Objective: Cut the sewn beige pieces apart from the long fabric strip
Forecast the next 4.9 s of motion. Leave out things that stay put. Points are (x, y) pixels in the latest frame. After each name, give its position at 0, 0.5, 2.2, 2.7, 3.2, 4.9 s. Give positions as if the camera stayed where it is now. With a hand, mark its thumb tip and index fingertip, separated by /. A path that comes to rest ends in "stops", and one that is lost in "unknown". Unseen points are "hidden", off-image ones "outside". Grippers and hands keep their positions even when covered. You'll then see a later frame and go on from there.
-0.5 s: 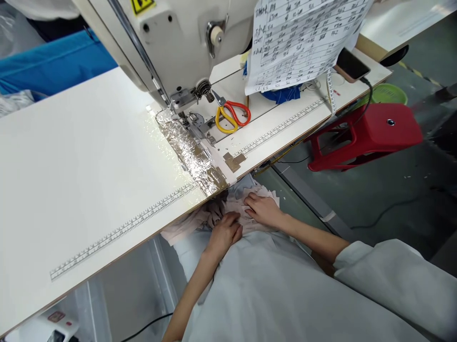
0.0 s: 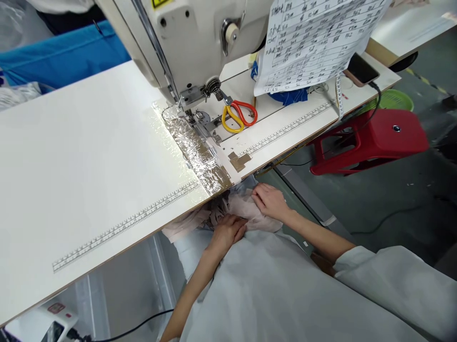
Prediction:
long beige fabric piece: hidden (252, 203) (186, 231) (158, 271) (174, 154) (183, 182)
left hand: (244, 226)/(247, 222) (245, 212)/(251, 215) (114, 275)/(123, 259) unknown
right hand: (253, 194)/(254, 197) (263, 187)/(264, 188) (251, 225)/(233, 218) (213, 249)/(214, 249) (301, 103)/(293, 105) unknown

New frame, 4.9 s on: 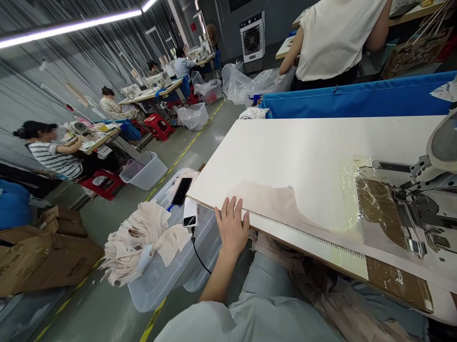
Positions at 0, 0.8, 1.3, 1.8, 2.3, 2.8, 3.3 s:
long beige fabric piece: (350, 237) (348, 238) (411, 264) (381, 254) (283, 255) hidden hidden
left hand: (244, 213)/(241, 200) (256, 216)/(257, 205) unknown

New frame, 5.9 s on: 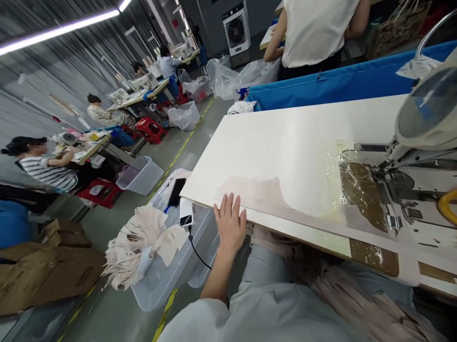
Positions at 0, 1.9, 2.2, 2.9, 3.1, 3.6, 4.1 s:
long beige fabric piece: (346, 231) (409, 244) (407, 244) (299, 252) hidden hidden hidden

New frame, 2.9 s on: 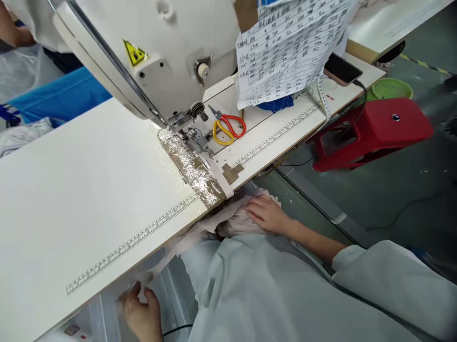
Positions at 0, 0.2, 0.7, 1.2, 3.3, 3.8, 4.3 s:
long beige fabric piece: hidden hidden hidden hidden (179, 210) (167, 210) (182, 179)
right hand: (248, 211)/(245, 211) (251, 224)/(255, 225) (260, 236)/(262, 239) (261, 226)/(262, 228) (280, 162)/(271, 159) (263, 168)/(264, 173) (272, 120)/(265, 120)

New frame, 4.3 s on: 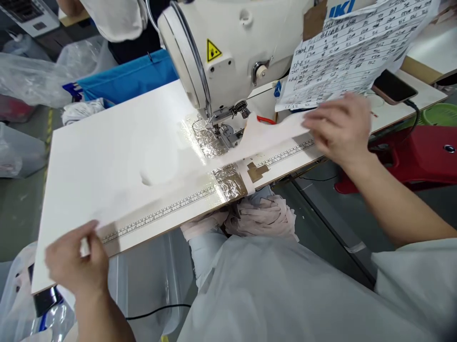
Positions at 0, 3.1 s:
long beige fabric piece: (207, 168) (242, 173)
right hand: (308, 126)/(300, 125) (305, 153)/(300, 141)

